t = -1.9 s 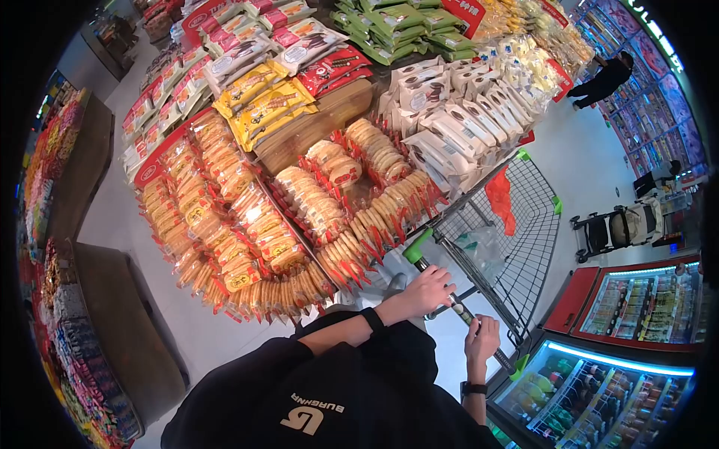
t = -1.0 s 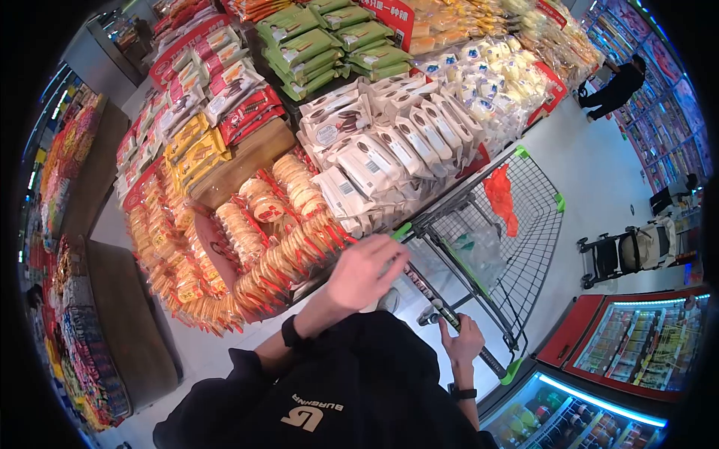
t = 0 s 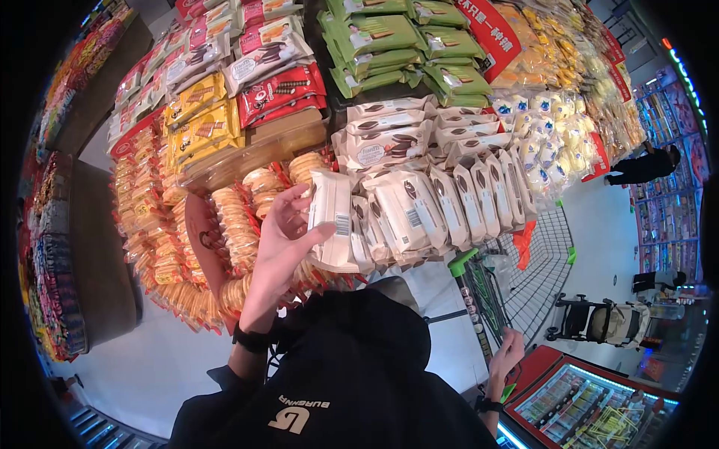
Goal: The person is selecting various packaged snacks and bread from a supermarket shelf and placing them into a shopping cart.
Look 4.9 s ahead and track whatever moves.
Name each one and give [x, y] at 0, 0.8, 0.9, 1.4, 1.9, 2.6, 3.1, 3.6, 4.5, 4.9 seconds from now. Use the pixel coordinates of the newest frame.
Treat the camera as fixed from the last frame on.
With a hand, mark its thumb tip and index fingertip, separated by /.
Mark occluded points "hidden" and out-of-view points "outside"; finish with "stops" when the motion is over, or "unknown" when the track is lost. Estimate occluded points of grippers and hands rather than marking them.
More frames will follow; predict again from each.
wire shopping cart with green trim: [521, 281] [536, 266] [536, 266] [527, 287] [522, 291] [517, 290] [511, 290] [513, 276] stops
beige Franzzi cocoa cookie pack: [331, 220] [418, 228] [416, 220] [296, 204] [306, 198] [327, 211] [337, 201] [353, 206] [356, 219] [349, 219]
left hand: [330, 229]/[308, 187] [408, 276]/[379, 200] [407, 281]/[388, 205] [304, 216]/[291, 196] [319, 209]/[307, 185] [339, 224]/[330, 202] [339, 216]/[335, 190] [370, 217]/[364, 195] [330, 211]/[322, 178] [330, 233]/[313, 190]
right hand: [510, 333]/[506, 331] [425, 235]/[426, 195] [423, 221]/[432, 176] [474, 302]/[484, 308] [471, 305]/[480, 312] [459, 302]/[468, 305] [455, 310]/[471, 301] [384, 252]/[402, 185] [394, 220]/[391, 204] [387, 236]/[387, 192]

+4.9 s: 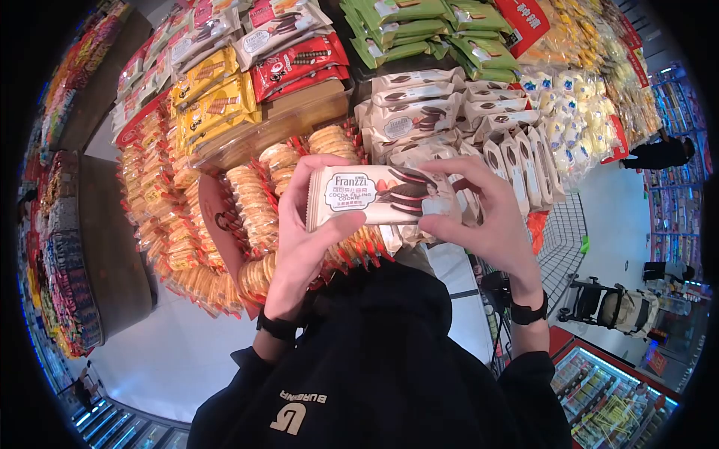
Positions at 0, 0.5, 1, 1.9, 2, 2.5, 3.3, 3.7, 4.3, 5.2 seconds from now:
beige Franzzi cocoa cookie pack: [380, 195] [367, 172] [365, 207] [401, 190] [410, 198] [413, 195] [425, 182] [431, 184] [428, 185] [414, 196]
left hand: [365, 213]/[343, 166] [400, 247]/[368, 202] [367, 207]/[344, 177] [414, 205]/[387, 171] [420, 209]/[392, 175] [412, 198]/[390, 170] [432, 198]/[394, 159] [439, 199]/[406, 157] [433, 191]/[406, 157] [410, 193]/[390, 168]
right hand: [425, 215]/[425, 168] [377, 208]/[386, 172] [385, 224]/[383, 204] [438, 202]/[427, 179] [437, 203]/[429, 182] [440, 188]/[438, 163] [443, 179]/[445, 159] [445, 174]/[447, 157] [446, 177]/[448, 157] [429, 241]/[431, 192]

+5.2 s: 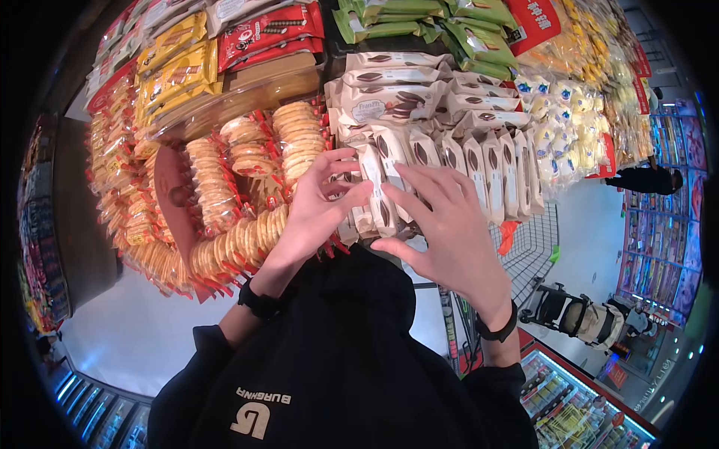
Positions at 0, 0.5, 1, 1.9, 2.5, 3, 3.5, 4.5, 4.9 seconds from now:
left hand: [371, 186]/[354, 154] [374, 176]/[362, 147] [380, 177]/[380, 119] [384, 199]/[376, 131] [391, 241]/[384, 134] [403, 239]/[383, 129] [398, 228]/[386, 140] [371, 212]/[354, 161] [361, 216]/[340, 171]
right hand: [385, 243]/[393, 189] [384, 246]/[385, 201] [405, 246]/[397, 210] [451, 251]/[472, 212] [443, 257]/[455, 213] [420, 235]/[410, 203] [419, 232]/[415, 208] [394, 248]/[392, 207] [406, 249]/[411, 207]

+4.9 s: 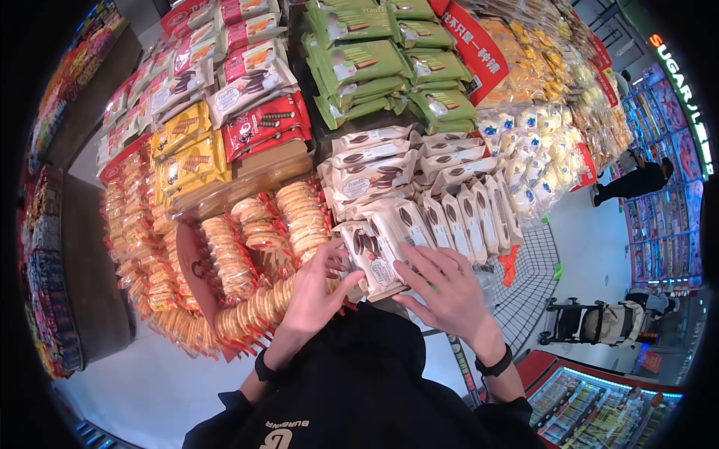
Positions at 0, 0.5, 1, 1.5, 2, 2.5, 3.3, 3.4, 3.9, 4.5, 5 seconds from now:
wire shopping cart with green trim: [515, 288] [515, 288] [515, 288] [515, 288] [515, 288] [515, 288] [515, 288] [515, 288] [497, 301] [505, 300] [503, 304]
left hand: [361, 276]/[340, 241] [373, 264]/[349, 230] [369, 267]/[350, 237] [365, 270]/[346, 241] [365, 268]/[342, 232] [344, 268]/[329, 239] [365, 277]/[350, 248] [362, 275]/[347, 246] [416, 353]/[427, 337] [456, 346]/[455, 338] [453, 340]/[444, 339]
right hand: [402, 298]/[399, 264] [395, 298]/[390, 270] [392, 296]/[386, 268] [399, 282]/[395, 259] [393, 284]/[391, 261] [444, 232]/[438, 207] [387, 249]/[384, 232] [386, 253]/[385, 231] [454, 326]/[466, 326] [442, 335]/[450, 333] [434, 347]/[441, 343]

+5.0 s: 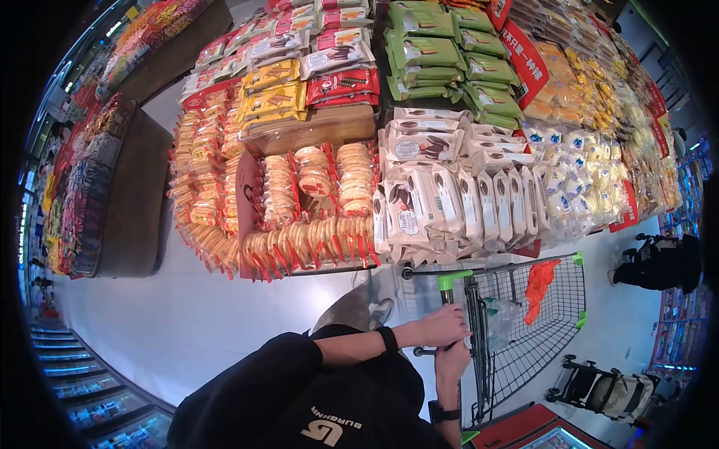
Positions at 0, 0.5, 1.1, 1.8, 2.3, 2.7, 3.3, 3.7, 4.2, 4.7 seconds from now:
wire shopping cart with green trim: [522, 320] [501, 314] [477, 311] [424, 266] stops
left hand: [464, 337]/[455, 334] [431, 356]/[433, 348] [230, 124]/[235, 113] [319, 76]/[320, 47] [322, 76]/[325, 44] [324, 76]/[331, 47] [324, 64]/[323, 41] [252, 56]/[238, 47] [259, 58]/[253, 52] [253, 48]/[255, 53]
right hand: [443, 342]/[451, 340] [427, 348]/[439, 345] [427, 328]/[440, 327] [347, 52]/[328, 39] [348, 71]/[333, 45] [359, 74]/[346, 50] [357, 75]/[342, 50] [303, 42]/[295, 23] [290, 54]/[279, 36] [282, 64]/[272, 47]

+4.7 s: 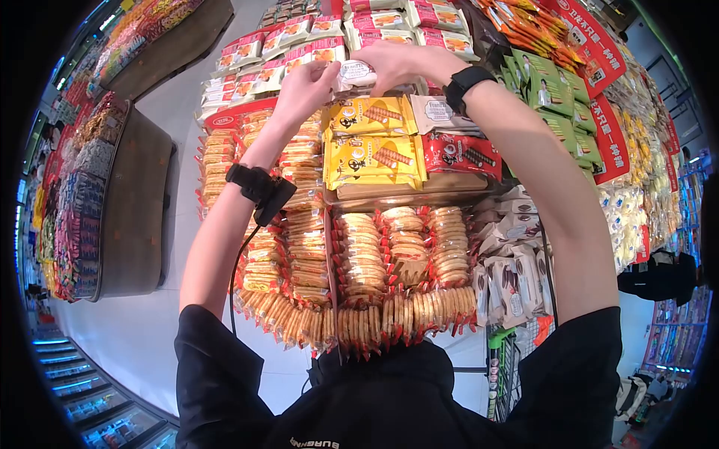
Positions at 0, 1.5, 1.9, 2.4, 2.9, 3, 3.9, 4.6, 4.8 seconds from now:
white Franzzi cookie pack: [364, 74] [378, 73] [372, 72] [380, 73] [376, 72] stops
left hand: [339, 65]/[330, 70] [339, 129]/[311, 102] [401, 122]/[427, 76] [403, 124]/[412, 75] [357, 91]/[367, 55] [352, 91]/[362, 57] [402, 186]/[422, 154] [413, 183]/[418, 159] [411, 191]/[410, 159]
right hand: [376, 96]/[356, 65] [431, 117]/[422, 83] [454, 129]/[439, 90] [449, 128]/[440, 90] [404, 89]/[385, 55] [402, 90]/[384, 58] [464, 166]/[451, 134] [464, 174]/[447, 134] [464, 176]/[447, 129]

